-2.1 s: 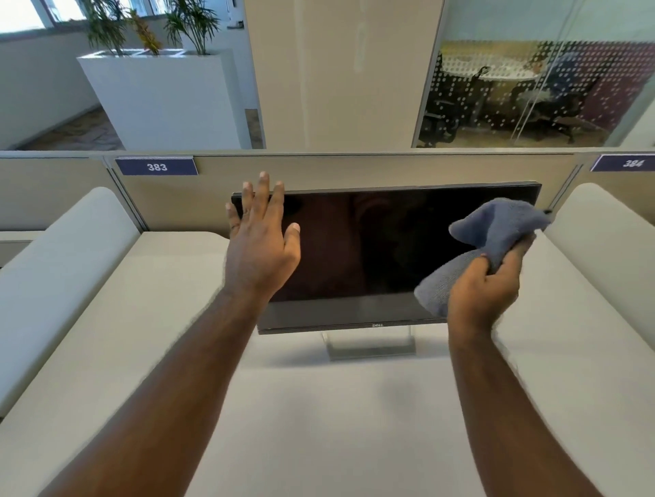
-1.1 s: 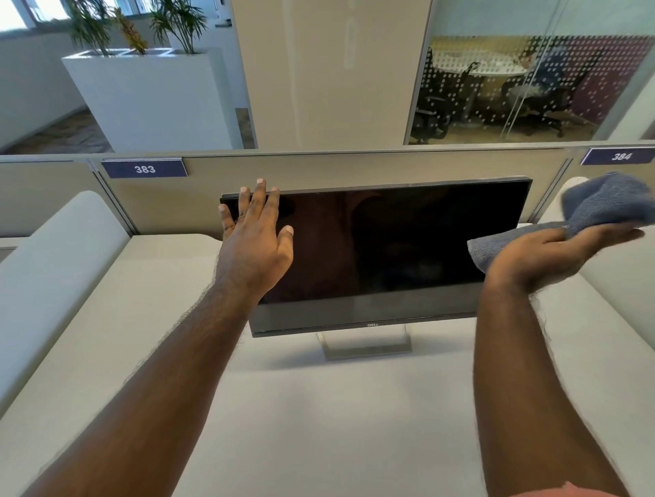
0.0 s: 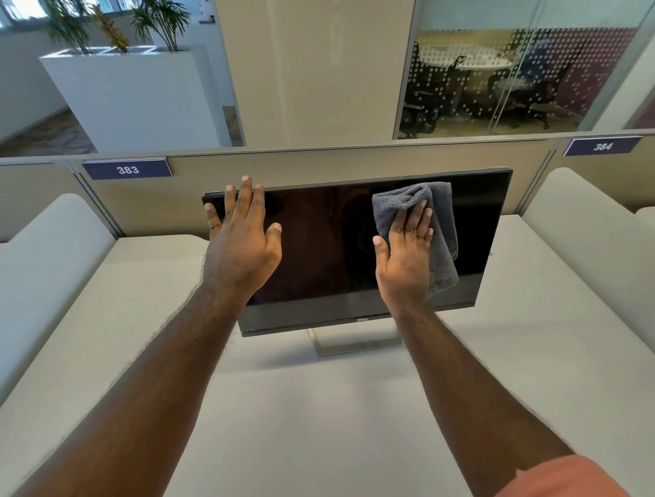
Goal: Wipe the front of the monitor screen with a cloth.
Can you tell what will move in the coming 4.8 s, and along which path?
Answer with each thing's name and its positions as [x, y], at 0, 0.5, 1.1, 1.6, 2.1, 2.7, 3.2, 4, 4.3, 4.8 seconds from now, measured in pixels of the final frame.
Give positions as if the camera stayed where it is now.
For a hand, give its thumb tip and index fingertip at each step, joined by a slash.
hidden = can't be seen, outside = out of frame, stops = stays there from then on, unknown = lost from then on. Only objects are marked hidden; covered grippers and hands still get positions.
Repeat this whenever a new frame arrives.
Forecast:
grey-blue cloth: [420, 232] [461, 237] [356, 338] [397, 334] [433, 325] [421, 324] [287, 341] [409, 328] [444, 316] [399, 363]
left hand: [271, 221]/[254, 181] [271, 224]/[255, 181] [268, 247]/[250, 202] [261, 248]/[245, 204] [265, 247]/[247, 203] [260, 247]/[245, 203] [241, 240]/[227, 196] [243, 244]/[229, 199] [253, 262]/[240, 218] [328, 378]/[322, 346]
right hand: [381, 234]/[410, 205] [423, 247]/[455, 215] [337, 377]/[334, 331] [381, 351]/[385, 317] [414, 341]/[428, 306] [381, 327]/[408, 305] [250, 371]/[258, 329] [380, 345]/[407, 318] [429, 338]/[447, 313] [375, 373]/[374, 338]

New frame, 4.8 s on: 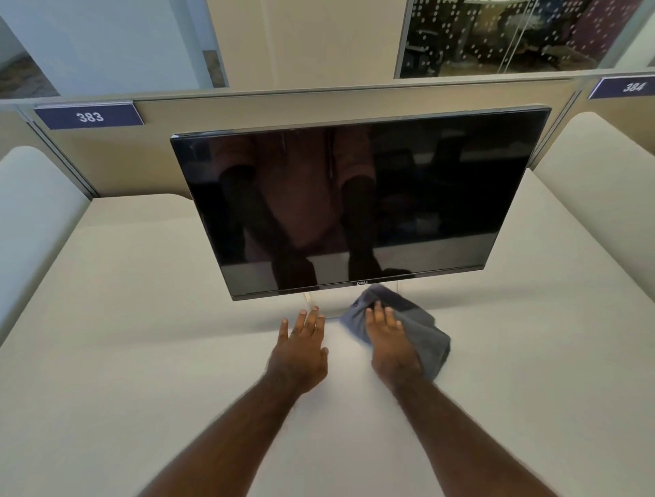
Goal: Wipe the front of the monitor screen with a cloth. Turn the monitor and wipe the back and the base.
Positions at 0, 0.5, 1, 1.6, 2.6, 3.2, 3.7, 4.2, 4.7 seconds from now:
grey-blue cloth: [402, 327] [431, 326] [429, 306] [370, 328] [424, 324] [478, 359] [501, 408] stops
black Dell monitor: [360, 208] [360, 208] [360, 208] [360, 208] [360, 208] [360, 208] [360, 208] [357, 213] [360, 232]
left hand: [327, 344]/[321, 311] [328, 341]/[319, 311] [326, 342]/[320, 312] [295, 346]/[283, 317] [327, 339]/[318, 310] [318, 337]/[312, 313] [237, 145]/[203, 102] [233, 143]/[205, 119] [254, 105]/[233, 91]
right hand: [376, 337]/[376, 301] [392, 332]/[400, 296] [396, 313]/[399, 281] [338, 340]/[340, 301] [389, 328]/[400, 292] [425, 336]/[456, 324] [493, 107]/[500, 75] [494, 115]/[484, 111] [507, 177]/[507, 155]

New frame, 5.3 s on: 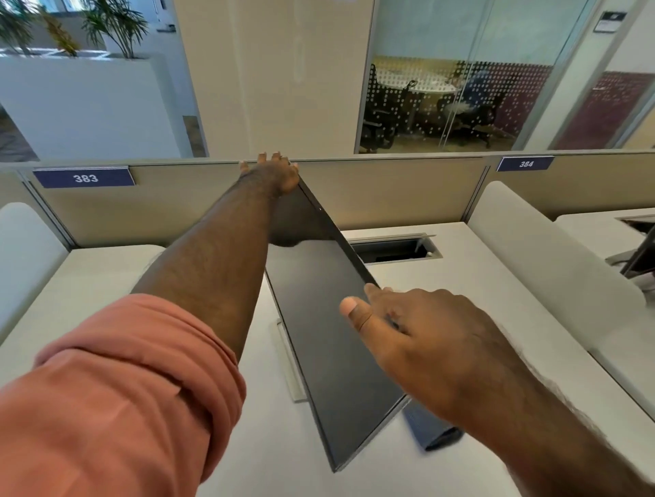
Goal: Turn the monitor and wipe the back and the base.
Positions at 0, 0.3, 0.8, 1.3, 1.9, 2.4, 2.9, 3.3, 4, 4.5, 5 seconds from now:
grey-blue cloth: [430, 425] [430, 425] [430, 425] [430, 425] [430, 425] [430, 425] [430, 425] [430, 425] [430, 425] [391, 358] [341, 272]
black Dell monitor: [325, 313] [318, 316] [323, 327] [315, 291] [266, 302] [238, 284] [234, 279] [237, 276] [240, 284] stops
left hand: [295, 166]/[284, 156] [310, 169]/[300, 158] [412, 275]/[376, 225] [404, 343]/[373, 288] [229, 344]/[209, 294] [119, 285]/[112, 260] [104, 272]/[108, 246] [117, 269]/[117, 242] [122, 288]/[117, 255] [79, 300]/[62, 260] outside
right hand: [346, 300]/[352, 275] [333, 312]/[324, 302] [371, 222]/[353, 186] [345, 204]/[301, 182] [342, 219]/[309, 190] [326, 242]/[305, 199] [322, 250]/[302, 201] [328, 240]/[304, 196] [394, 312]/[382, 290] unknown

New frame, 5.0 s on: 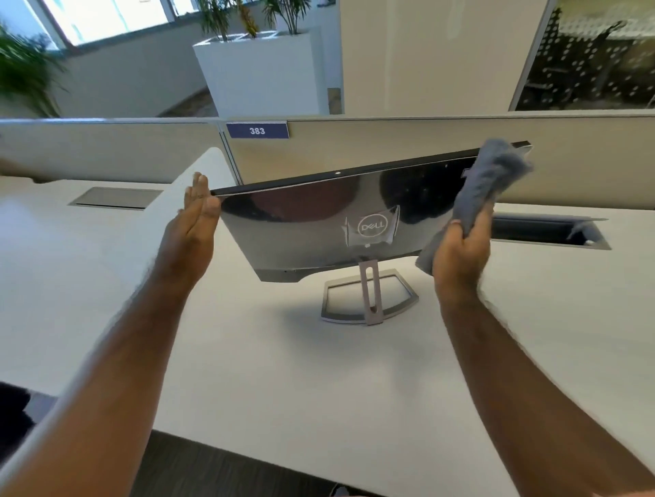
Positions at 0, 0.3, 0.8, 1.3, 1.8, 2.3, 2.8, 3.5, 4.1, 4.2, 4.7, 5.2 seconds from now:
grey-blue cloth: [479, 200] [317, 205] [310, 216] [341, 271] [329, 231] [406, 196] [484, 196] [499, 188] [426, 247] [409, 250] [445, 236] [380, 260]
left hand: [208, 201]/[203, 178] [205, 199]/[206, 179] [202, 197]/[210, 179] [213, 205]/[209, 179] [265, 200]/[255, 173] [293, 197]/[282, 169] [318, 190]/[305, 164] [338, 189]/[324, 162] stops
right hand: [444, 221]/[479, 193] [298, 243]/[308, 198] [301, 245]/[293, 210] [336, 303]/[331, 271] [322, 261]/[314, 222] [383, 220]/[401, 183] [450, 216]/[484, 186] [466, 205]/[502, 176] [398, 279]/[415, 249] [378, 282]/[399, 249] [410, 254]/[441, 226] [333, 277]/[364, 246]

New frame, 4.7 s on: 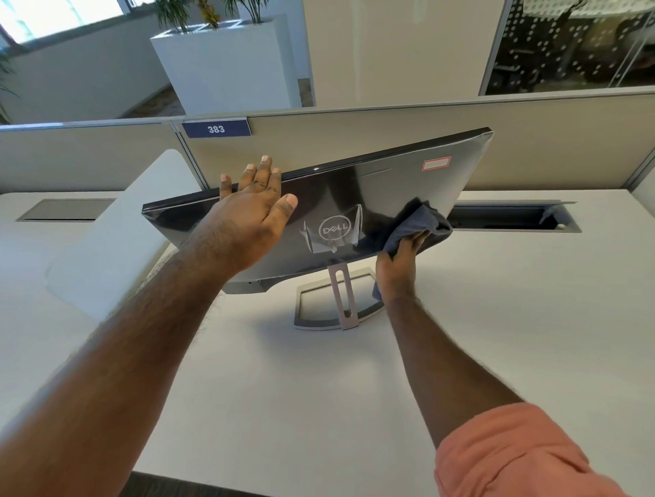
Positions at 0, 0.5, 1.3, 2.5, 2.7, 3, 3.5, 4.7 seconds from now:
grey-blue cloth: [416, 232] [349, 263] [261, 251] [238, 250] [235, 216] [327, 208] [335, 187] [446, 191]
black Dell monitor: [327, 219] [326, 218] [319, 218] [318, 217] [318, 217] [314, 216] [319, 216] [322, 214]
left hand: [287, 195]/[276, 165] [285, 193]/[275, 165] [164, 213]/[169, 187] [123, 207]/[140, 191] [126, 205]/[137, 188] [165, 201]/[166, 176] [235, 200]/[229, 170] [260, 197]/[255, 165]
right hand: [381, 254]/[410, 223] [298, 287]/[330, 250] [239, 294]/[229, 251] [232, 278]/[229, 233] [227, 253]/[239, 206] [302, 233]/[337, 199] [306, 218]/[334, 177] [413, 198]/[441, 176]

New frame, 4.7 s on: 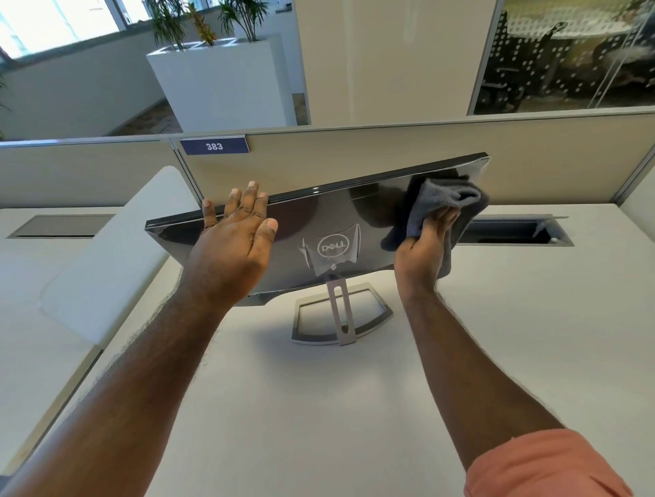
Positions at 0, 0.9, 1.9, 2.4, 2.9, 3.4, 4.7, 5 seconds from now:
grey-blue cloth: [446, 211] [356, 199] [389, 191] [467, 200] [361, 291] [356, 306] [405, 325] [403, 322]
left hand: [265, 221]/[259, 188] [149, 232]/[145, 208] [190, 223]/[180, 200] [238, 219]/[228, 192] [242, 227]/[229, 192] [245, 230]/[234, 195] [305, 353]/[298, 320] [307, 359]/[297, 331]
right hand: [414, 218]/[441, 196] [332, 208]/[315, 159] [371, 207]/[350, 152] [421, 240]/[440, 205] [346, 319]/[346, 287] [338, 343]/[333, 304] [383, 350]/[382, 314] [379, 345]/[379, 308]

